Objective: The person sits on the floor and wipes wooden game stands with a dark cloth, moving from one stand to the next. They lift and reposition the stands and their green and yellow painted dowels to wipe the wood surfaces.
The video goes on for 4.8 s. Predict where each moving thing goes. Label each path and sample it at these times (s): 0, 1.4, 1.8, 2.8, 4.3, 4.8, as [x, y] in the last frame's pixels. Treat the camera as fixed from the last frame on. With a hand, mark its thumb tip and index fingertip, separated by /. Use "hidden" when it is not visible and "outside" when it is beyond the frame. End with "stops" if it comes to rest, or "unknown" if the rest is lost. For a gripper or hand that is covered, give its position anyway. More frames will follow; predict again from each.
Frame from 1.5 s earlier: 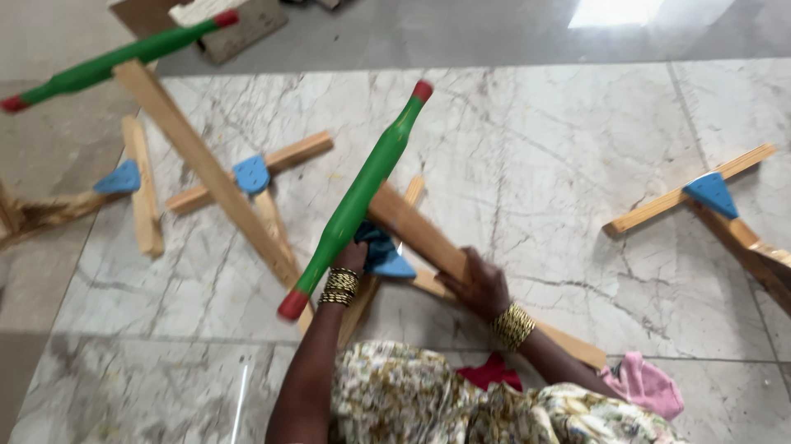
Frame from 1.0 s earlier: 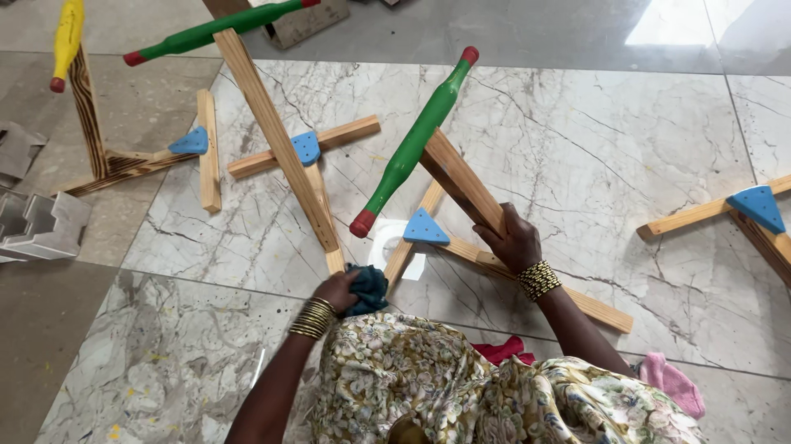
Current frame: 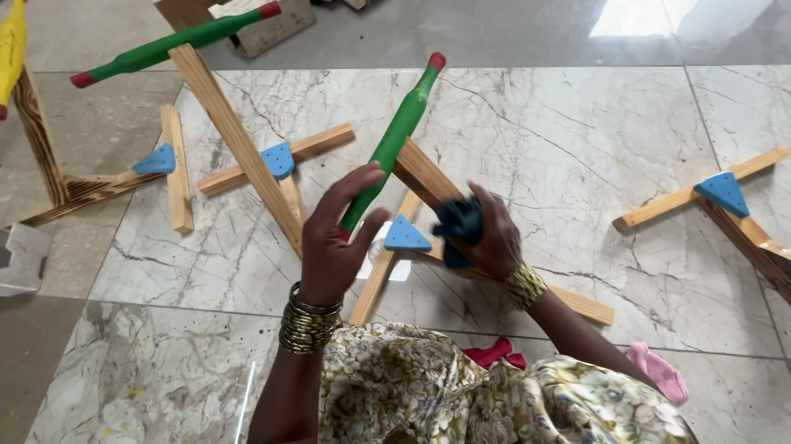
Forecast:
dark teal cloth: [457, 227] [438, 70] [436, 106] [515, 274] [481, 279] [597, 250]
wooden stand with green dowel, triangular plate: [433, 191] [450, 211] [451, 211] [457, 206] [423, 154] [425, 138]
wooden stand with paint-flecked green dowel: [744, 234] [744, 234] [744, 234] [744, 234] [744, 234] [731, 207]
left hand: [377, 213]/[368, 179] [379, 207]/[356, 179] [380, 207]/[358, 180] [381, 196]/[357, 167] [424, 275]/[392, 250] [419, 264]/[398, 238]
right hand: [449, 238]/[475, 185] [433, 61]/[436, 41] [452, 123]/[447, 92] [516, 281]/[532, 246] [483, 279]/[484, 244] [582, 227]/[613, 207]

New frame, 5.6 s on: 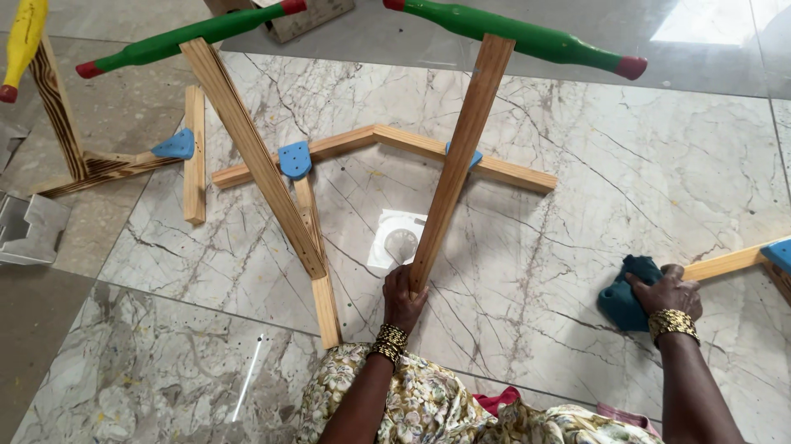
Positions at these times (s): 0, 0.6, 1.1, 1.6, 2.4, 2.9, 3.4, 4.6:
dark teal cloth: [628, 296] [604, 314] [584, 327] [457, 335] [535, 186] [575, 355] [508, 346] [517, 293]
wooden stand with green dowel, triangular plate: [461, 160] [470, 163] [419, 152] [363, 151] stops
wooden stand with paint-flecked green dowel: [779, 265] [772, 303] [748, 322] [656, 306] outside [561, 268] [586, 352] [580, 347]
wooden stand with green dowel, rounded plate: [257, 163] [257, 163] [262, 160] [241, 147] stops
left hand: [427, 291]/[412, 264] [429, 290]/[416, 263] [421, 274]/[401, 254] [401, 269]/[383, 250] [405, 283]/[407, 259] [404, 209]/[423, 180] [473, 235]/[464, 209] [495, 259]/[487, 217]
right hand: [623, 274]/[667, 266] [605, 295]/[639, 283] [583, 308]/[611, 293] [448, 322]/[460, 286] [515, 187]/[578, 130] [579, 354]/[603, 328] [519, 348]/[516, 308] [517, 310]/[517, 285]

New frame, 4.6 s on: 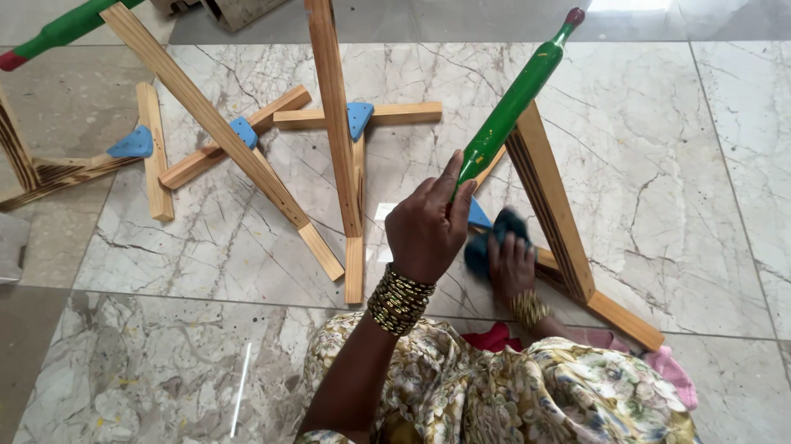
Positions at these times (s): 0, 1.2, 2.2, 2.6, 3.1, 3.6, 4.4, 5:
dark teal cloth: [494, 242] [598, 316] [597, 251] [453, 221] [474, 226] [464, 142] [565, 167] [540, 49]
wooden stand with paint-flecked green dowel: [548, 203] [529, 194] [513, 224] [513, 227] [515, 230] [541, 229] [535, 212] [534, 199]
left hand: [470, 185]/[458, 148] [437, 167]/[426, 131] [431, 226]/[410, 182] [433, 235]/[412, 189] [435, 213]/[414, 171] [447, 172]/[432, 166] [445, 179]/[438, 152] [441, 183]/[434, 148]
right hand: [496, 258]/[493, 233] [609, 327]/[608, 292] [614, 255]/[606, 226] [485, 199]/[476, 178] [513, 229]/[498, 214] [482, 165]/[507, 95] [566, 195]/[626, 144] [546, 49]/[526, 5]

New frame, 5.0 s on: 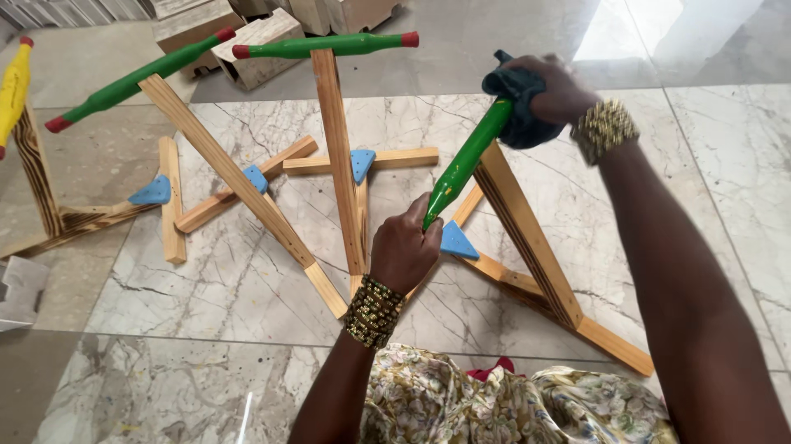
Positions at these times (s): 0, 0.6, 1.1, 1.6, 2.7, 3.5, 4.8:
dark teal cloth: [522, 101] [530, 207] [575, 325] [450, 291] [411, 307] [497, 186] [621, 344]
wooden stand with paint-flecked green dowel: [525, 234] [503, 192] [519, 227] [526, 238] [508, 191] [512, 191] [544, 204]
left hand: [437, 221]/[430, 190] [439, 220]/[431, 189] [438, 217]/[431, 187] [458, 290]/[455, 273] [406, 332]/[403, 299] [452, 205]/[427, 168] [370, 299]/[326, 297]
right hand: [527, 101]/[506, 65] [518, 240]/[541, 193] [555, 355]/[563, 312] [455, 323]/[451, 268] [502, 216]/[530, 177] [484, 210]/[511, 167] [608, 335]/[641, 329]

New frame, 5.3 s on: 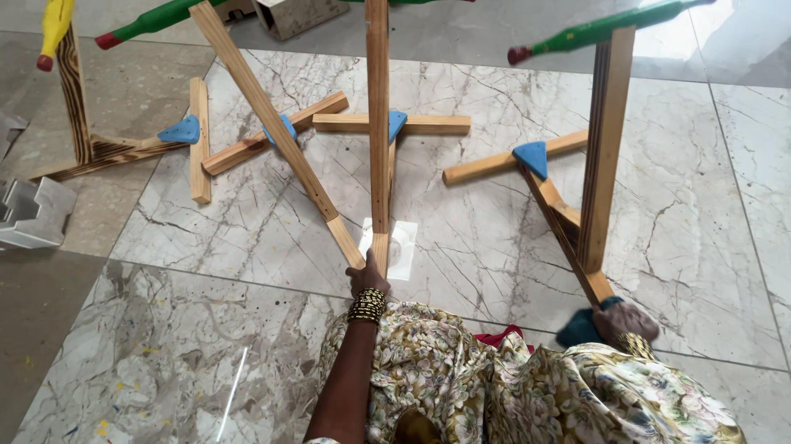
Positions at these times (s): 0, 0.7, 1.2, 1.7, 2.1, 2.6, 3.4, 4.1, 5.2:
dark teal cloth: [583, 326] [484, 306] [474, 313] [531, 288] [598, 255] [614, 99] [491, 240] [501, 253] [453, 263]
wooden stand with green dowel, triangular plate: [379, 123] [401, 119] [400, 115] [389, 120] [384, 110] stops
wooden stand with paint-flecked green dowel: [602, 160] [538, 131] [518, 130] [505, 139] [513, 149] [532, 194] [555, 144] [556, 151] [579, 199]
left hand: [383, 283]/[365, 244] [435, 273]/[413, 245] [466, 273]/[445, 247] [424, 290]/[414, 259] [445, 285]/[438, 266] [450, 285]/[438, 267] [441, 285]/[433, 267] [466, 265]/[458, 252] [462, 246]/[448, 227]
right hand: [588, 305]/[615, 314] [475, 285]/[500, 273] [460, 301]/[473, 276] [526, 268]/[537, 249] [589, 234]/[585, 192] [615, 90]/[631, 50] [464, 236]/[468, 214] [518, 221]/[534, 210] [697, 191]/[734, 159]

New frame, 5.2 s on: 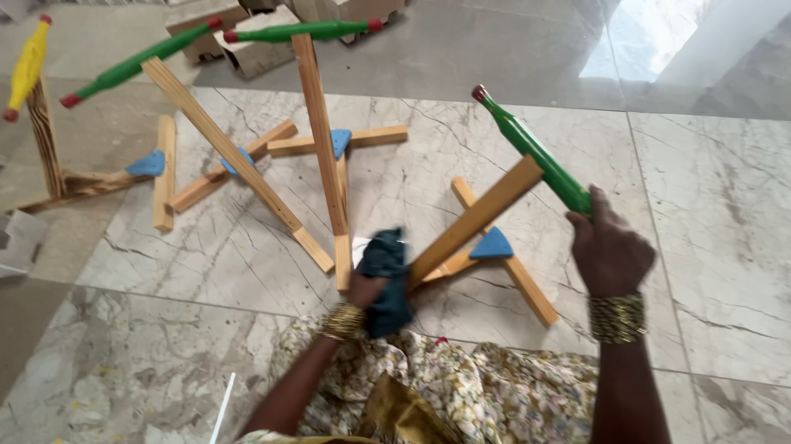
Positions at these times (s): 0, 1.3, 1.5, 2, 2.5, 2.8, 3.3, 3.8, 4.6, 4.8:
dark teal cloth: [387, 281] [315, 280] [338, 267] [449, 282] [485, 190] [380, 267] [473, 254] [401, 250] [492, 291] [470, 308]
wooden stand with green dowel, triangular plate: [323, 142] [296, 150] [293, 144] stops
wooden stand with paint-flecked green dowel: [476, 222] [515, 208] [479, 202] [466, 210] [475, 200] [471, 204] [469, 211] [459, 215] [444, 197] [448, 183]
wooden stand with green dowel, rounded plate: [229, 150] [218, 147] [211, 138] stops
left hand: [393, 265]/[384, 248] [328, 282]/[312, 271] [358, 252]/[345, 243] [449, 251]/[475, 234] [449, 182]/[445, 160] [506, 224]/[486, 169] [490, 207]/[478, 197] [496, 213]/[480, 194] [559, 211]/[506, 170] [532, 209]/[505, 153]
right hand: [567, 214]/[594, 186] [635, 212]/[659, 196] [585, 191]/[608, 175] [439, 298]/[444, 240] [435, 205]/[434, 178] [382, 282]/[367, 267] [468, 226]/[493, 211] [412, 248]/[419, 231] [472, 287]/[514, 274] [454, 299]/[488, 284]

